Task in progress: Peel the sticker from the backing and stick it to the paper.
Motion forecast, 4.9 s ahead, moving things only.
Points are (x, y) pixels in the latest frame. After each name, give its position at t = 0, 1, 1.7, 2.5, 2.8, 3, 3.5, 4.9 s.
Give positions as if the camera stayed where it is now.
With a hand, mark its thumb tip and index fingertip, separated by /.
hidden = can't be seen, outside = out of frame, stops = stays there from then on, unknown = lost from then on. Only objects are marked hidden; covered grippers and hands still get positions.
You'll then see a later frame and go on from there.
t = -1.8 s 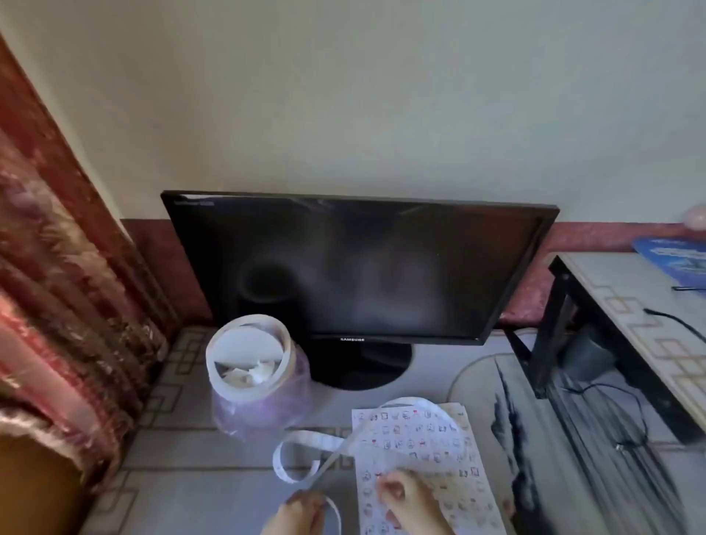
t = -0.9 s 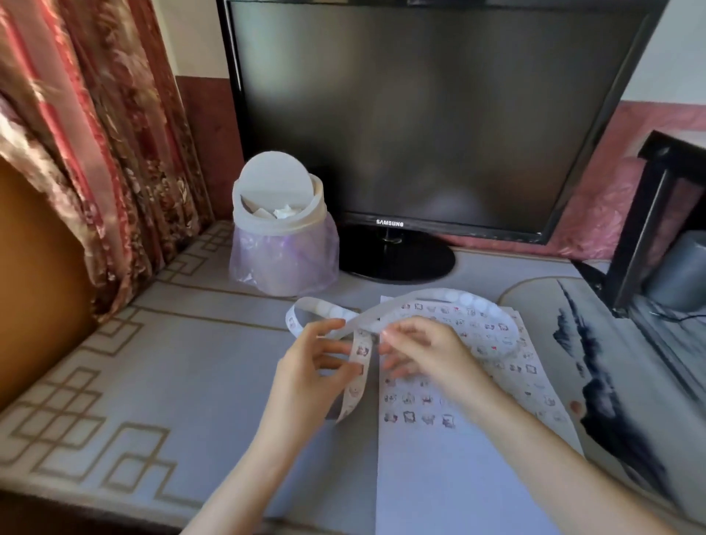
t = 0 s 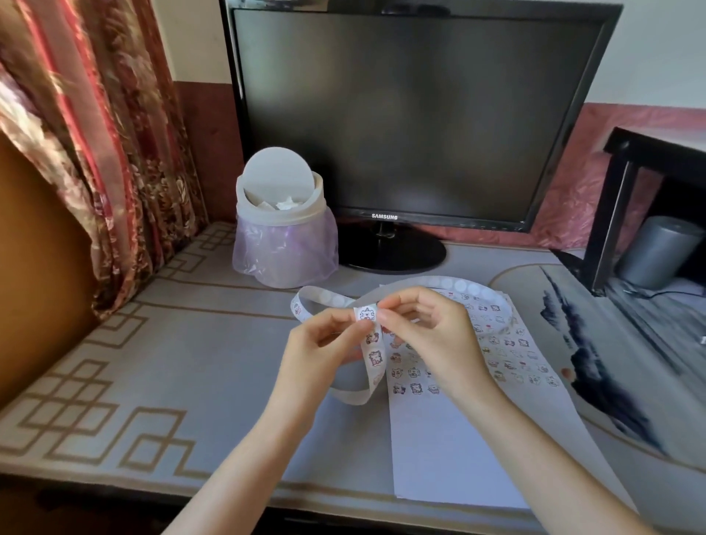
long white sticker backing strip: (374, 347) (377, 351) (375, 351) (377, 355) (377, 356) (378, 351) (395, 348) (393, 351)
round cartoon sticker: (367, 314) (371, 319) (380, 310) (384, 312) (392, 321) (418, 325) (476, 377) (472, 391)
round sticker with square cartoon: (375, 357) (378, 360) hidden hidden hidden hidden (391, 370) (389, 373)
round cartoon sticker: (376, 377) (380, 381) hidden hidden hidden hidden hidden (388, 390)
left hand: (368, 323)/(375, 321) (375, 325)/(382, 323) (378, 326)/(377, 325) (378, 324)/(382, 324) (376, 326)/(381, 325) (378, 327)/(376, 330) (397, 355)/(397, 360) (397, 359)/(397, 364)
right hand: (376, 314)/(377, 309) (376, 319)/(378, 316) (387, 310)/(385, 314) (390, 306)/(386, 311) (399, 318)/(395, 321) (424, 323)/(421, 326) (475, 373)/(473, 374) (470, 386)/(470, 385)

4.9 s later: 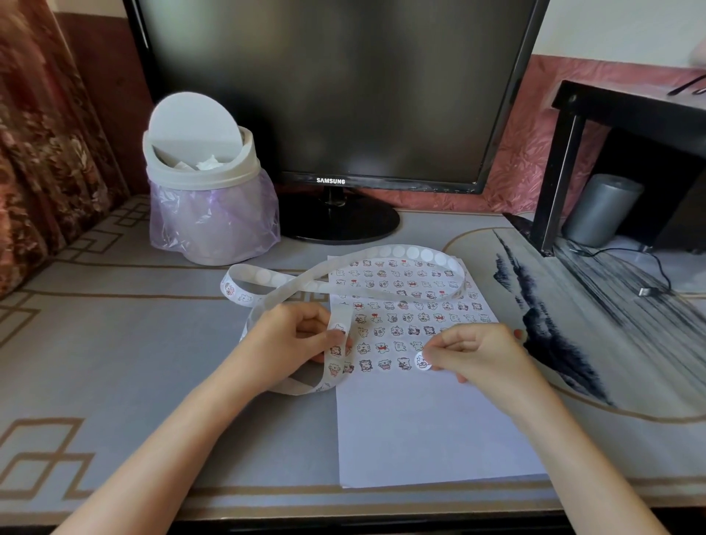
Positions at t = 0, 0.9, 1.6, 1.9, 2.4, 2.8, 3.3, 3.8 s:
long white sticker backing strip: (339, 325) (339, 325) (341, 324) (340, 324) (346, 303) (378, 314) (378, 319) (370, 320)
round cartoon sticker: hidden hidden hidden hidden (348, 285) (376, 291) (376, 298) (370, 302)
round sticker with square cartoon: (335, 350) (335, 351) (335, 351) (335, 349) (346, 309) (378, 313) (378, 318) (371, 322)
round cartoon sticker: (334, 368) (335, 370) (335, 370) (334, 368) (344, 334) (378, 335) (379, 341) hidden
left hand: (344, 334)/(344, 339) (346, 335)/(345, 339) (345, 334)/(345, 339) (344, 333)/(342, 338) (353, 291)/(351, 293) (383, 296)/(373, 295) (378, 291)/(381, 299) (355, 289)/(361, 305)
right hand: (422, 356)/(422, 355) (422, 357)/(422, 355) (424, 345)/(433, 347) (424, 355)/(431, 350) (384, 295)/(387, 294) (381, 288)/(381, 284) (378, 293)/(381, 290) (371, 300)/(375, 302)

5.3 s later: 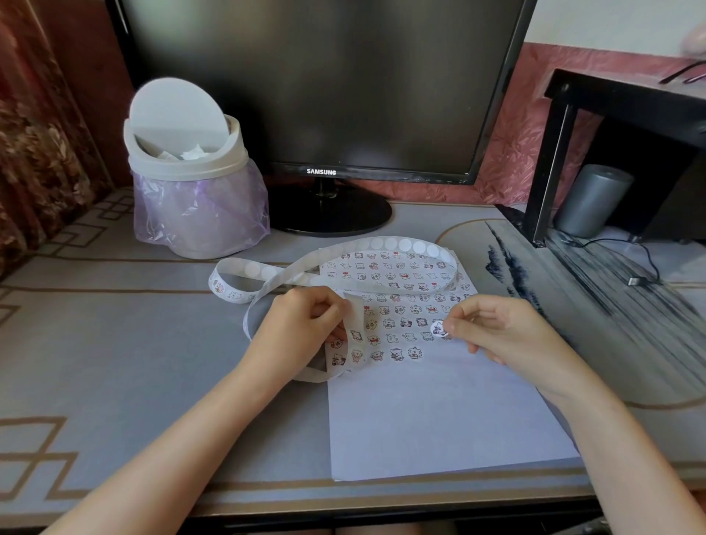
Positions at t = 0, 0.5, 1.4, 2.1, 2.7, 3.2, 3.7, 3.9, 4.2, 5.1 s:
long white sticker backing strip: (355, 325) (356, 327) (356, 327) (354, 326) (355, 326) (354, 326) (355, 326) (355, 325) (359, 310) (372, 314)
round cartoon sticker: (439, 329) (434, 350) stops
round sticker with square cartoon: (356, 335) (357, 336) (357, 337) (355, 336) (356, 336) (355, 336) (356, 336) (357, 335) (359, 322) (374, 311)
round cartoon sticker: (357, 355) (358, 356) (358, 357) (355, 356) (356, 356) (355, 357) (356, 357) (357, 356) (358, 346) (374, 332)
left hand: (340, 301)/(347, 319) (343, 301)/(351, 320) (343, 304)/(351, 320) (342, 304)/(349, 319) (342, 303)/(348, 321) (341, 304)/(349, 321) (342, 304)/(348, 319) (343, 301)/(349, 320) (346, 285)/(351, 306) (366, 297)/(368, 305)
right hand: (440, 324)/(443, 328) (431, 345)/(434, 344) (428, 347)/(433, 346) (428, 347)/(437, 340) (426, 344)/(439, 337) (402, 335)/(438, 330) (426, 351)/(442, 342) (439, 340)/(445, 336) (398, 308)/(403, 311) (375, 312)/(378, 305)

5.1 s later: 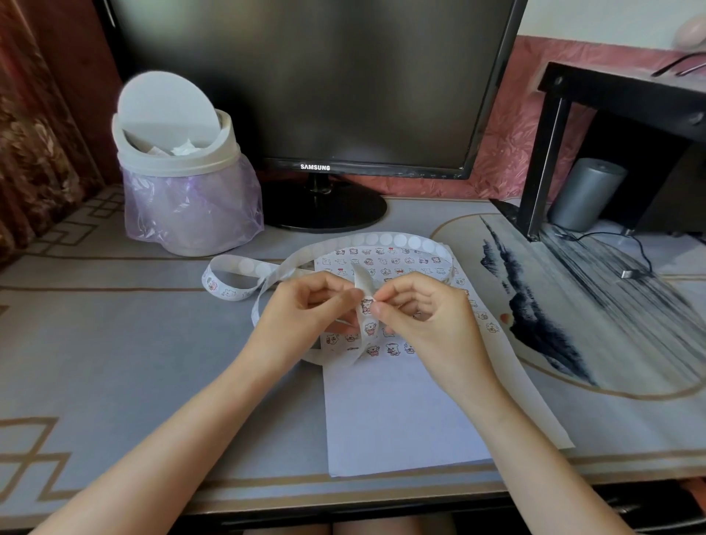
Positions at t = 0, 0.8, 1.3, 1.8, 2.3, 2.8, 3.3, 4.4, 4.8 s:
long white sticker backing strip: (367, 309) (363, 329) (361, 329) (361, 329) (361, 328) (362, 330) (361, 329) (361, 309) (357, 297)
round sticker with square cartoon: (368, 307) (439, 322) (446, 343) stops
round cartoon sticker: (370, 328) (363, 347) (361, 347) (361, 347) (361, 347) (362, 348) (361, 348) (360, 327) (361, 311)
left hand: (361, 292)/(363, 301) (355, 309)/(353, 322) (355, 308)/(353, 322) (356, 310)/(354, 323) (355, 310)/(353, 323) (355, 309)/(353, 322) (355, 310)/(353, 324) (350, 288)/(354, 302) (346, 271)/(354, 291)
right hand: (370, 307)/(372, 301) (439, 316)/(440, 319) (445, 340)/(446, 338) (445, 342)/(447, 340) (442, 341)/(445, 342) (444, 343)/(452, 334) (441, 332)/(451, 329) (394, 308)/(400, 311) (361, 311)/(367, 301)

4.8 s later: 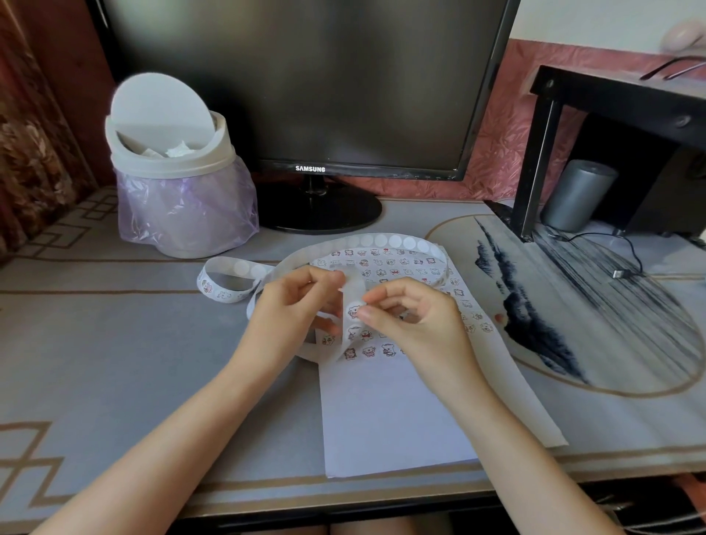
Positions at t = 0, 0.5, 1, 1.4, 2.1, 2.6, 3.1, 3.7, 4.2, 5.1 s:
long white sticker backing strip: (353, 298) (361, 314) (363, 315) (363, 329) stops
round cartoon sticker: (356, 312) (364, 309) (367, 318) (453, 321) (460, 343) stops
round cartoon sticker: (354, 333) (362, 328) (363, 336) (362, 348) stops
left hand: (341, 272)/(349, 292) (361, 295)/(363, 301) (358, 300)/(359, 314) (356, 310)/(355, 326) stops
right hand: (356, 312)/(363, 302) (365, 308)/(369, 298) (369, 319)/(373, 318) (452, 313)/(453, 317) (456, 334)/(459, 335) (455, 337)/(459, 337) (452, 339)/(458, 339) (461, 332)/(468, 326) (459, 330)/(468, 329) (464, 318)/(466, 315)

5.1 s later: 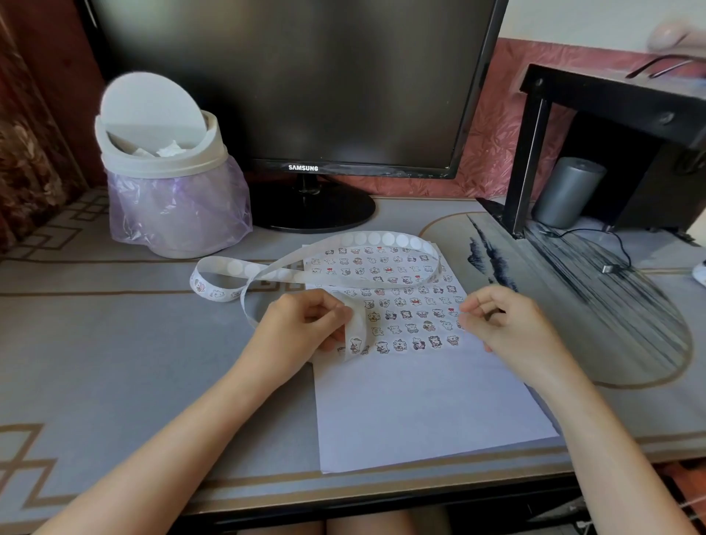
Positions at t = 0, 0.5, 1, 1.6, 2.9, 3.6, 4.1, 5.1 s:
long white sticker backing strip: (356, 325) (349, 298) (360, 317) (360, 318) (359, 328) stops
round cartoon sticker: (355, 345) (352, 315) (363, 308) (364, 308) (470, 333) (470, 339) (471, 340) hidden
left hand: (349, 306)/(350, 321) (341, 277)/(346, 293) (360, 296)/(361, 305) (361, 297)/(363, 301) (347, 308)/(349, 324) stops
right hand: (457, 314)/(459, 310) (353, 311)/(362, 295) (365, 305)/(366, 297) (363, 308)/(366, 299) (466, 324)/(468, 326) (465, 331)/(471, 332) (463, 334)/(469, 334) (456, 334)/(469, 320)

